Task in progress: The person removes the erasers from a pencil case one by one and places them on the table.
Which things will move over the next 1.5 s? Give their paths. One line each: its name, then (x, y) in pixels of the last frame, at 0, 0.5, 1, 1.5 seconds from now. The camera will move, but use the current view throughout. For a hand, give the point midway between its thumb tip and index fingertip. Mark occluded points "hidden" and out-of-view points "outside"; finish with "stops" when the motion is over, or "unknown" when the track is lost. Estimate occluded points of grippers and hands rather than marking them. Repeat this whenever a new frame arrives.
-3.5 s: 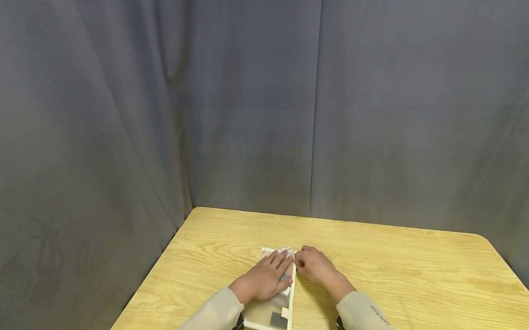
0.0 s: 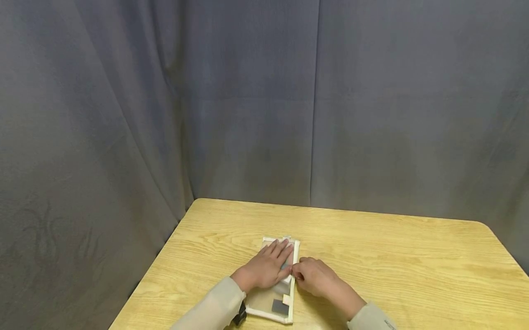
right hand: (299, 275) (297, 283) (295, 296) (295, 302)

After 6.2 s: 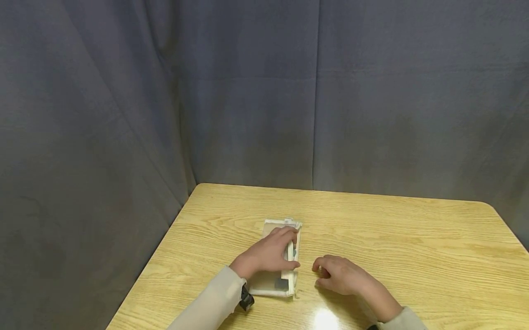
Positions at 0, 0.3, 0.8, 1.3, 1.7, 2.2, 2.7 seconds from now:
left hand: (296, 250) (290, 245) (284, 241) stops
right hand: (312, 272) (312, 272) (312, 271) (310, 262) (304, 252) (298, 244) (295, 239)

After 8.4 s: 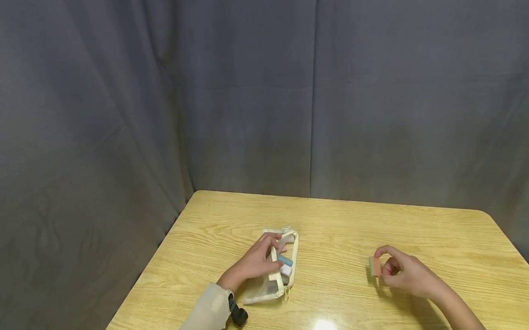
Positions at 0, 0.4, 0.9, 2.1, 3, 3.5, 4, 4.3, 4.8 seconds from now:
right hand: (371, 261) (377, 258) (376, 252) (359, 245) (336, 249) (323, 251) (310, 252) (304, 252) (297, 253)

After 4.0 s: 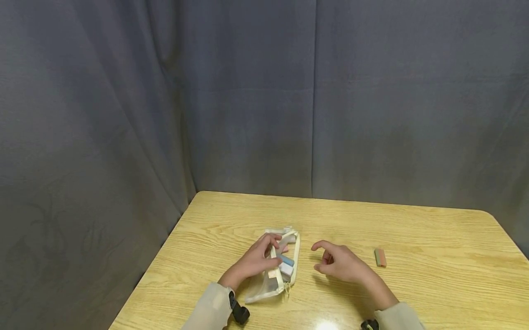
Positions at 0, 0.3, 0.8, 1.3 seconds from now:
right hand: (312, 252) (306, 252) (299, 253) (293, 254)

